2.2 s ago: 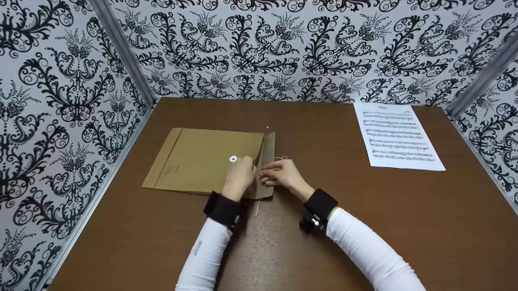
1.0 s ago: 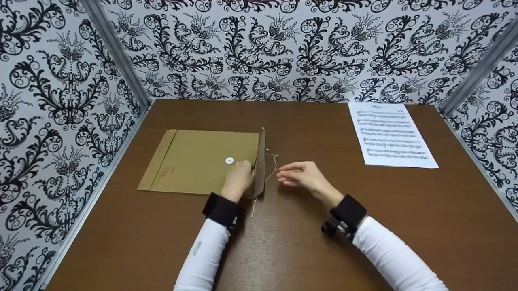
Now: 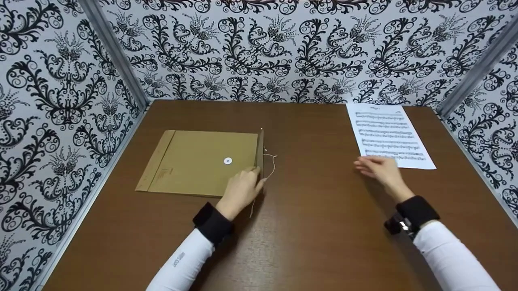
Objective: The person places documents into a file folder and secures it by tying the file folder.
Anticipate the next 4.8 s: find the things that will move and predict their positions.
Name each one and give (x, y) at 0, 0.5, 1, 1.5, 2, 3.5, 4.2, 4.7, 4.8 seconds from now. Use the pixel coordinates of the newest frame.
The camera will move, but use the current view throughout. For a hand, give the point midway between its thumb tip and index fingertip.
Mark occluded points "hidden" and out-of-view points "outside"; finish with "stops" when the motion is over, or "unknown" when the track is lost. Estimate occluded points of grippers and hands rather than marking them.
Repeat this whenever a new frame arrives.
white sheet of printed music: (388, 134) (388, 134) (388, 134) (388, 134) (387, 135) (375, 148) (366, 155) (356, 160) (355, 161)
left hand: (264, 177) (282, 188) (298, 206) (301, 212) (299, 211) (294, 209) (292, 206) (299, 204) (299, 204)
right hand: (361, 161) (405, 160) (416, 160) (408, 163) (405, 165) (392, 181) (382, 190) (374, 197) (373, 198)

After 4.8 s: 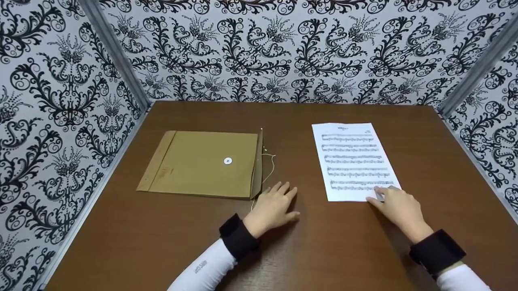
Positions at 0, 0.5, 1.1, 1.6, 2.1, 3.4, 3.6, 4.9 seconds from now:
white sheet of printed music: (354, 160) (344, 164) (331, 169) (325, 172) stops
right hand: (372, 197) (364, 202) (353, 208) (347, 211) (342, 214) (360, 178) (361, 174) (357, 176)

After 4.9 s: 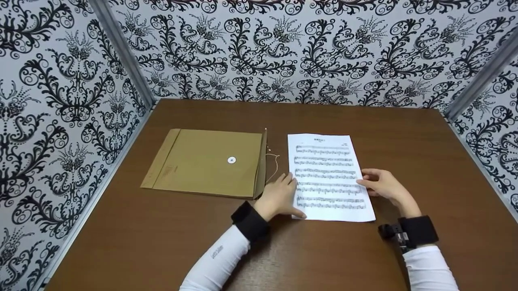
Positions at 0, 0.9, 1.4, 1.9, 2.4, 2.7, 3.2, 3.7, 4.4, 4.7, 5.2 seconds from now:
white sheet of printed music: (327, 175) (326, 172) (326, 170) (329, 164) (335, 157) (336, 154) (334, 153) (329, 153) (321, 154) (320, 158) (319, 165)
left hand: (302, 200) (301, 200) (302, 200) (300, 200) (304, 194) (304, 183) (299, 178) (293, 169) (285, 164) (281, 165) (274, 166)
right hand: (361, 179) (353, 180) (356, 176) (358, 172) (363, 168) (364, 166) (358, 167) (351, 166) (350, 166) (355, 163) (363, 159)

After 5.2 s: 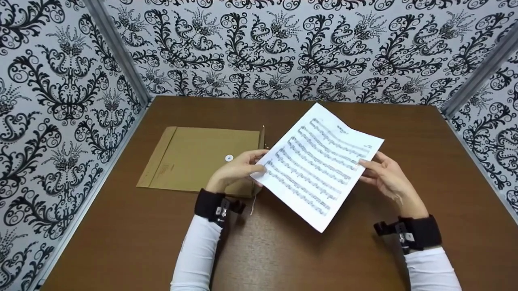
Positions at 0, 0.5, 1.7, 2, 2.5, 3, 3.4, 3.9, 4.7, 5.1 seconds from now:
white sheet of printed music: (317, 163) (317, 169) (325, 164) (326, 157) (328, 151) (321, 153) (317, 152) (313, 157) (319, 168) (319, 169)
left hand: (272, 165) (268, 170) (273, 162) (277, 160) (292, 161) (287, 158) (280, 156) (274, 158) (278, 164) (277, 164)
right hand: (362, 157) (369, 156) (378, 157) (382, 154) (382, 152) (376, 154) (373, 157) (372, 161) (362, 163) (357, 167)

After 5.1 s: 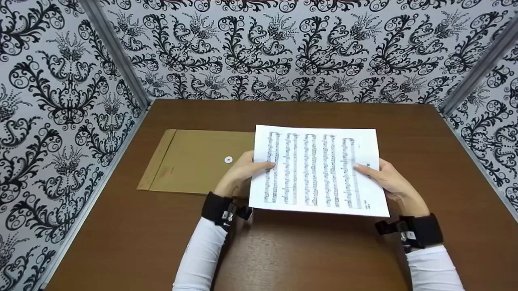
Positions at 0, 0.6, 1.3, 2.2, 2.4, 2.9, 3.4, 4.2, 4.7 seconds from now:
white sheet of printed music: (317, 169) (317, 166) (311, 158) (310, 160) (310, 160) (307, 160) stops
left hand: (276, 165) (269, 161) (252, 160) (259, 171) (260, 174) (260, 176) (259, 175) (256, 176) (251, 173)
right hand: (355, 166) (352, 165) (344, 155) (344, 151) (343, 150) (338, 148) stops

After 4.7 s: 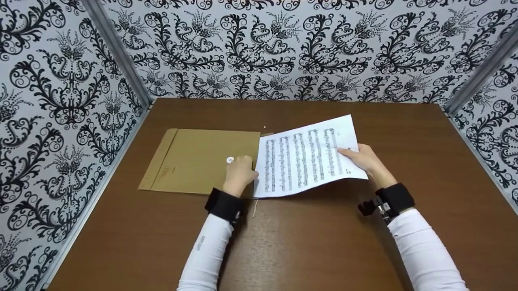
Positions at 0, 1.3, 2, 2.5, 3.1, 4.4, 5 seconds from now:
white sheet of printed music: (308, 158) (307, 157) (292, 161) (279, 162) (275, 163) (270, 163) (270, 164)
right hand: (340, 150) (339, 156) (325, 158) (313, 159) (299, 158) (281, 157) (289, 157)

